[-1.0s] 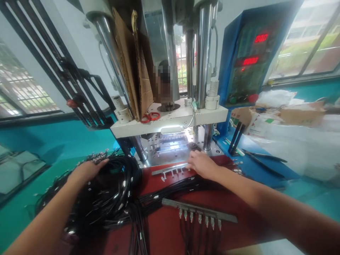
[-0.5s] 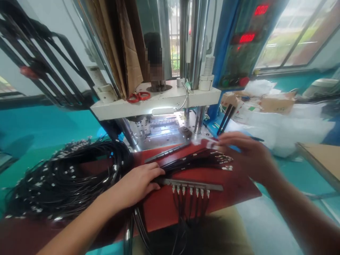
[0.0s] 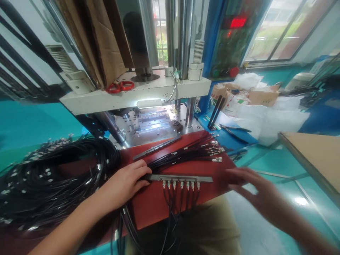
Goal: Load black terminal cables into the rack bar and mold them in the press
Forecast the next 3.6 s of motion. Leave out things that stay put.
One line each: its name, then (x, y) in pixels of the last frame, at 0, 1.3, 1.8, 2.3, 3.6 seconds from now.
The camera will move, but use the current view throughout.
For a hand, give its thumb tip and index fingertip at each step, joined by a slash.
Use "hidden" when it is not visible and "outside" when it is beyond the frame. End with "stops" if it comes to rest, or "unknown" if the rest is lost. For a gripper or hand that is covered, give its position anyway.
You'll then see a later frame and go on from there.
metal rack bar with black cables attached: (178, 178) hidden (157, 120) stops

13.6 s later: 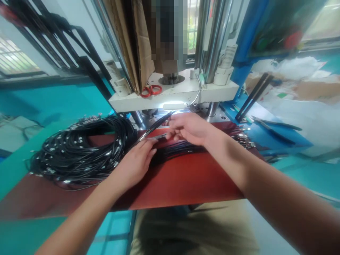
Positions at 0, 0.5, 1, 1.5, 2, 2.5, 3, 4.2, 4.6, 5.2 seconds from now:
slotted metal rack bar: (162, 136) (173, 128) stops
small bunch of black terminal cables: hidden hidden hidden hidden hidden hidden (163, 147) (187, 134) (134, 126) (137, 113)
left hand: (158, 151)/(161, 141) (156, 157)/(155, 154) (154, 154)/(151, 150) (153, 153)/(149, 148) (155, 155)/(154, 155) (154, 156)/(153, 152) (152, 151)/(156, 147) (174, 145)/(174, 152) (140, 141)/(147, 137) (146, 138)/(151, 139)
right hand: (170, 127)/(168, 125) (194, 155)/(189, 142) (177, 145)/(178, 145) (172, 141)/(176, 145) (173, 149)/(174, 148) (172, 144)/(173, 145) (174, 151)/(176, 149) (236, 109)/(235, 103) unknown

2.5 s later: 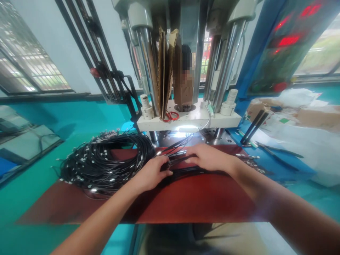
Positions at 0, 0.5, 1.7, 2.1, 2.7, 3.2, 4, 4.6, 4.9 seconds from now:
small bunch of black terminal cables: hidden (179, 164) (203, 154) (163, 145) (172, 138) (177, 139) (183, 141) (189, 159) (207, 178)
left hand: (171, 172)/(170, 168) (170, 167)/(174, 163) (192, 163)/(191, 169) (168, 158)/(172, 155) (170, 156)/(174, 156) (170, 155)/(174, 155) (171, 156)/(176, 152) (185, 178)/(192, 179) (218, 186)/(219, 188)
right hand: (188, 162)/(188, 163) (189, 169)/(190, 167) (242, 138)/(241, 134) unknown

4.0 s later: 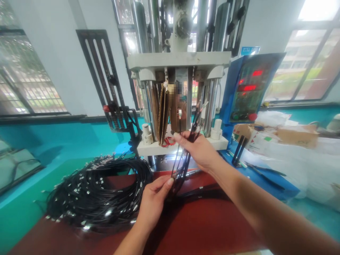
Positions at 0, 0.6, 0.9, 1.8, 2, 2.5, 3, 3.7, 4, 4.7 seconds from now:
slotted metal rack bar: (191, 173) (191, 173) (191, 173) (191, 173) (191, 173) (201, 173) (224, 189) (220, 184) (217, 184) (223, 188)
small bunch of black terminal cables: (182, 166) (189, 184) (206, 202) (209, 205) (206, 206) (193, 201) (202, 211) (207, 213) (208, 213) (203, 213)
left hand: (171, 181)/(176, 177) (186, 203)/(192, 204) (216, 210)/(218, 212) (223, 204)/(218, 199) (214, 201)/(211, 202) (203, 202)/(199, 202) (216, 210)/(211, 213) (224, 213)/(219, 224) (225, 213)/(220, 226) (219, 217)/(216, 212)
right hand: (176, 137)/(174, 139) (189, 148)/(185, 156) (197, 181)/(191, 185) (209, 177)/(201, 174) (200, 171)/(195, 171) (211, 179)/(208, 177) (230, 195)/(221, 189) (226, 196)/(218, 189) (225, 198)/(218, 190) (230, 199)/(223, 192)

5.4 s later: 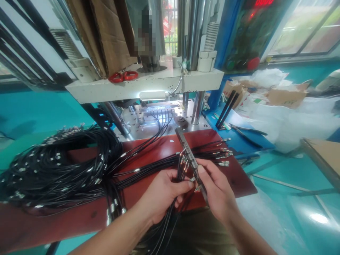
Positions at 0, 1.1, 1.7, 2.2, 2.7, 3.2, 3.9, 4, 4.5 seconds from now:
small bunch of black terminal cables: (180, 178) (172, 172) (176, 175) (180, 175) (170, 172) (168, 173) (177, 171) (177, 171) (171, 167)
left hand: (195, 183)/(192, 186) (180, 168)/(182, 165) (190, 171)/(186, 179) (197, 177)/(191, 181) (184, 168)/(184, 169) (180, 167)/(180, 166) (193, 171)/(188, 178) (193, 170)/(187, 178) (181, 161)/(181, 163)

